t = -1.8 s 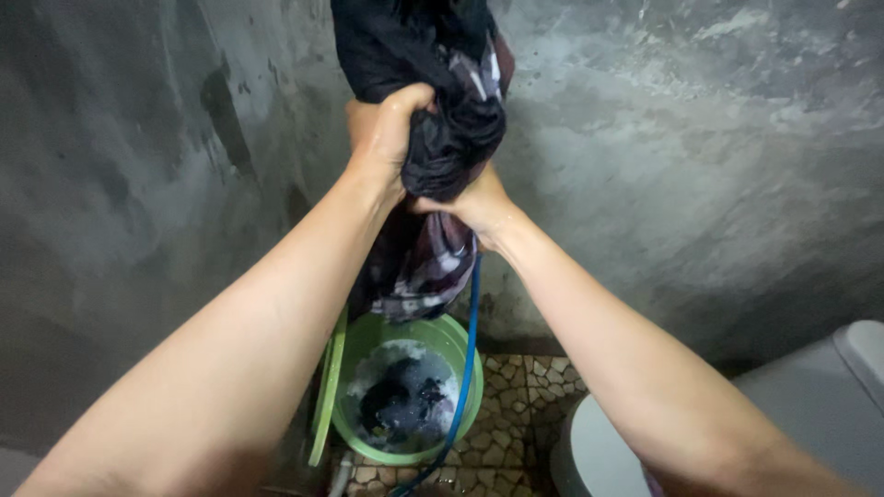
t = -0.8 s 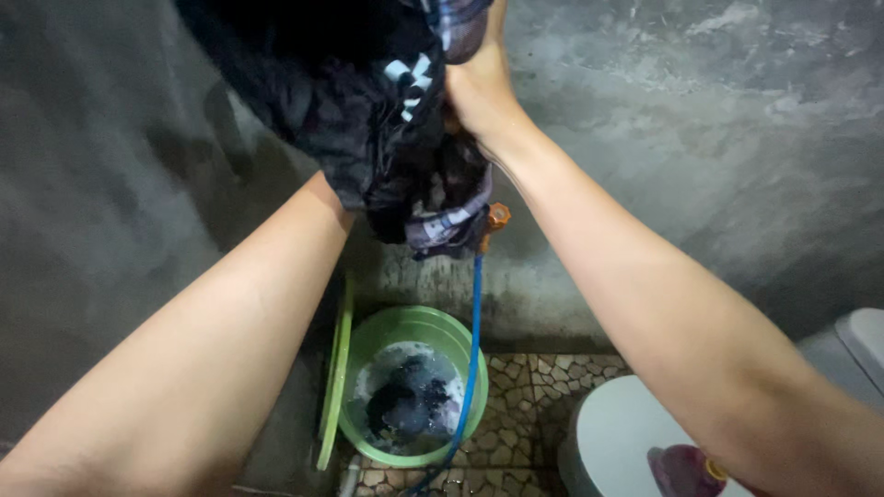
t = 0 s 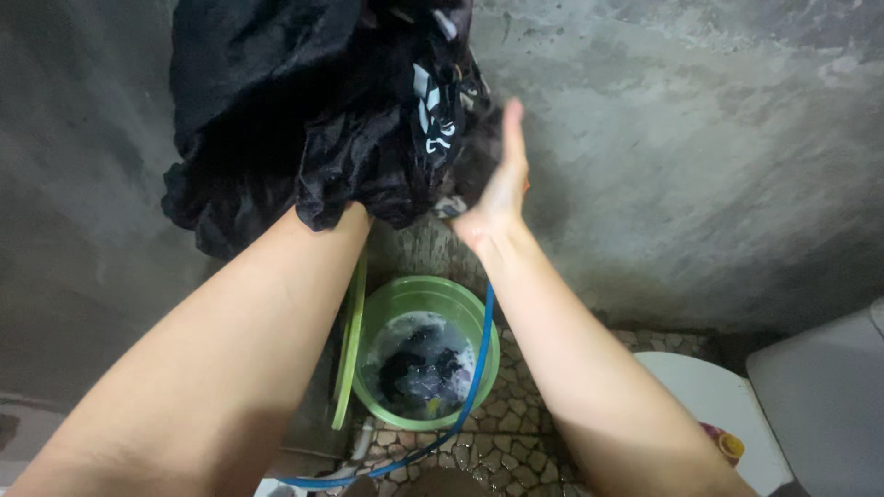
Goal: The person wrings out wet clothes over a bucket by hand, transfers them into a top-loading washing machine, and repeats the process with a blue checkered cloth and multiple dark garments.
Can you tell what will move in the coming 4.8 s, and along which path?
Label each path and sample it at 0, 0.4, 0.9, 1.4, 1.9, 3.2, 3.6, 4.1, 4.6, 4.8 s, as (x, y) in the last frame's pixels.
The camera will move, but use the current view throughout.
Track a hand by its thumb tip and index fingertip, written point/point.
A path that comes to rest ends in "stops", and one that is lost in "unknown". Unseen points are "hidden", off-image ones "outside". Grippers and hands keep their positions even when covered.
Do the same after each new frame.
black and plaid clothes bundle: (352, 110) (381, 119) (368, 141) (347, 149) (376, 161) (199, 245) (67, 344) outside outside outside
left hand: (395, 86)/(382, 70) (443, 128)/(426, 100) (446, 148)/(423, 117) (435, 137)/(402, 108) (439, 187)/(384, 152) (188, 276)/(305, 286) (99, 394)/(195, 397) outside outside outside
right hand: (515, 109)/(446, 106) (449, 120)/(415, 131) (443, 141)/(432, 148) (435, 203)/(470, 102) (463, 137)/(477, 113) (120, 163)/(138, 80) outside unknown

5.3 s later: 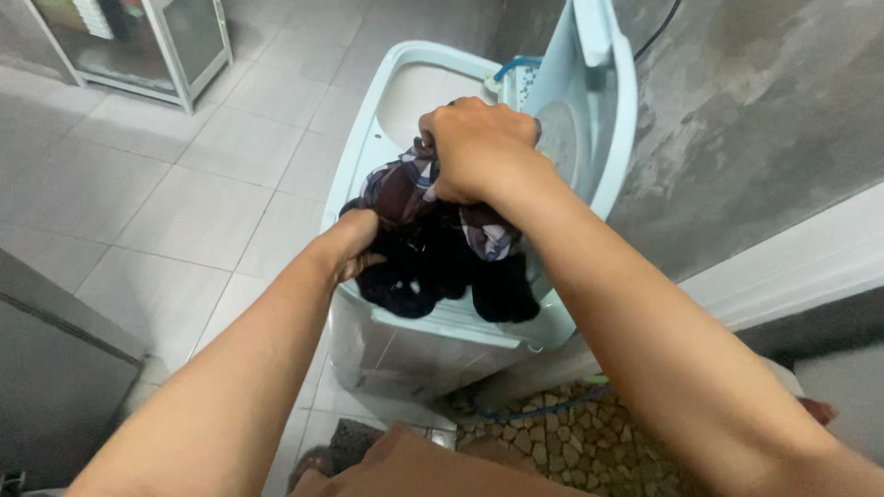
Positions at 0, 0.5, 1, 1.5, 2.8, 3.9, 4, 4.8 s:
black and plaid clothes bundle: (435, 235) (461, 233) (451, 243) (438, 239) (431, 254) (390, 232) stops
left hand: (390, 215)/(401, 224) (390, 194)/(398, 202) (387, 209)/(395, 217) (390, 221)/(397, 228) (384, 226)/(387, 230) (372, 267)/(373, 268) (375, 271)/(374, 268) (622, 433)/(614, 414)
right hand: (453, 188)/(434, 147) (473, 190)/(486, 188) (471, 205)/(467, 216) (447, 263)/(474, 228) (441, 257)/(459, 213) (380, 291)/(396, 282) (375, 293)/(388, 279) (630, 478)/(637, 452)

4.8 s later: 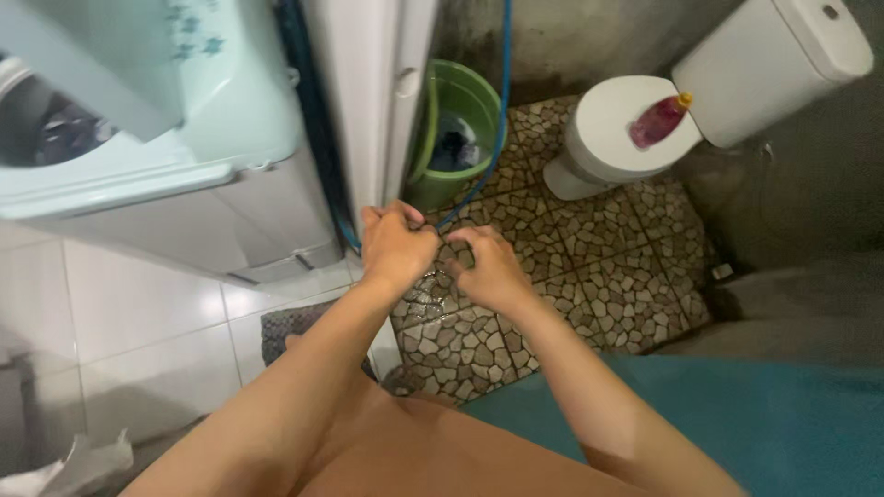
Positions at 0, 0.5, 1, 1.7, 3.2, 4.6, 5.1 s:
black and purple garments: (450, 149) (450, 149) (450, 149) (450, 149) (446, 135) outside outside
left hand: (423, 232)/(412, 219) (507, 169)/(500, 160) (530, 82)/(520, 77) (522, 90)/(513, 95) (462, 143)/(455, 142) outside outside
right hand: (447, 266)/(450, 240) (518, 209)/(520, 190) (524, 112)/(522, 97) (531, 101)/(524, 94) (463, 133)/(461, 137) outside outside

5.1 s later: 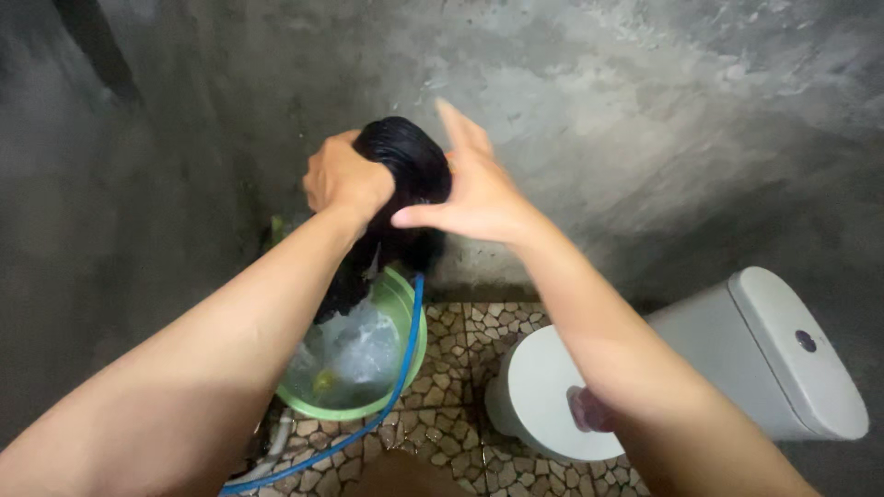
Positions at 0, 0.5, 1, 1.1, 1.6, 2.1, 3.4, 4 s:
black and purple garments: (394, 200) (406, 158) (414, 160) (412, 164) (394, 167) (387, 128) (366, 78) (333, 60)
left hand: (384, 154)/(366, 135) (413, 152)/(382, 42) (445, 122)/(414, 85) (447, 129)/(404, 90) (426, 140)/(385, 97) (409, 76)/(397, 59) (400, 93)/(371, 86) (380, 35)/(369, 47)
right hand: (411, 222)/(449, 117) (403, 105)/(419, 5) (356, 26)/(387, 6) (358, 37)/(390, 26) (405, 74)/(421, 60) (368, 148)/(387, 105) (349, 159)/(355, 130) (397, 127)/(374, 139)

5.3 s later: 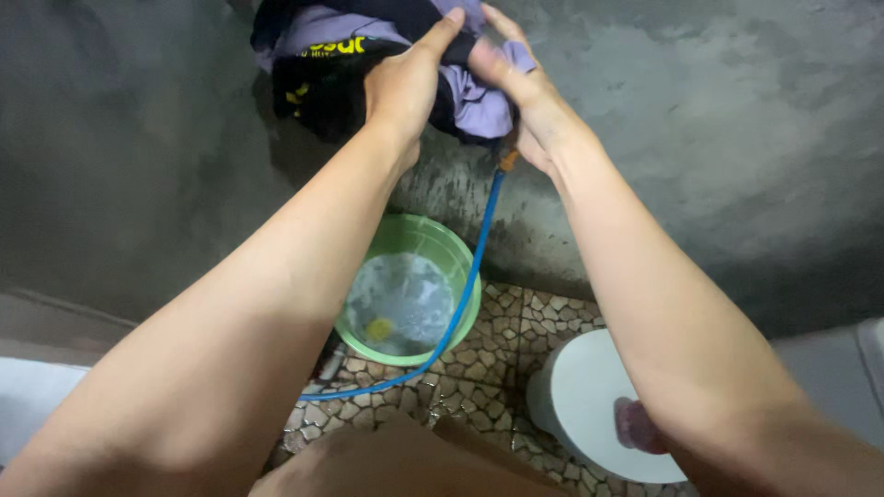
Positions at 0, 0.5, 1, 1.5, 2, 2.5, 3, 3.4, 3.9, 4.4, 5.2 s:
black and purple garments: (394, 69) (426, 136) (306, 233) outside outside (15, 136) (106, 162) (130, 188) (188, 197) (37, 158) (37, 158)
left hand: (458, 20)/(445, 52) (416, 81)/(430, 152) (283, 264)/(330, 317) outside/(20, 408) outside outside/(27, 152) outside/(19, 141) outside/(18, 162) outside (0, 232)/(31, 221) (164, 358)/(172, 357)
right hand: (479, 65)/(481, 19) (456, 113)/(449, 99) (320, 203)/(315, 191) outside outside (22, 61)/(36, 58) (144, 151)/(218, 123) (144, 243)/(151, 157) (186, 245)/(199, 188) (60, 244)/(74, 211) (179, 386)/(199, 357)

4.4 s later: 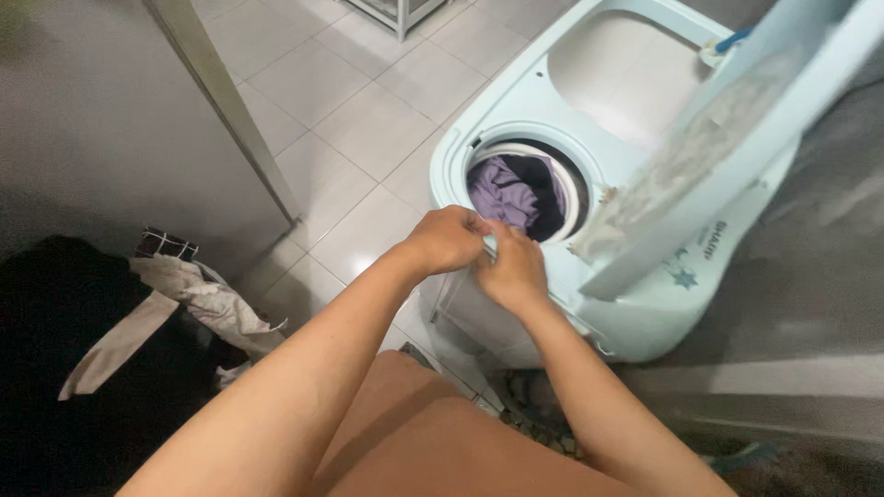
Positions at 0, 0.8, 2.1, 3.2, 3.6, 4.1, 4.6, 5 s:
light blue and yellow clothes: (829, 487) (829, 487) (829, 487) (614, 380) (593, 369) (622, 379) (707, 405) (876, 435)
left hand: (477, 246)/(482, 235) (554, 386)/(552, 384) (610, 414)/(609, 406) (611, 417)/(605, 383) (614, 419)/(609, 383) (616, 415)/(608, 374) (667, 453)/(649, 383) (777, 465)/(734, 349)
right hand: (481, 252)/(489, 225) (538, 403)/(547, 380) (629, 378)/(629, 369) (577, 359)/(577, 349) (586, 355)/(588, 348) (613, 383)/(619, 377) (717, 404)/(727, 382) outside

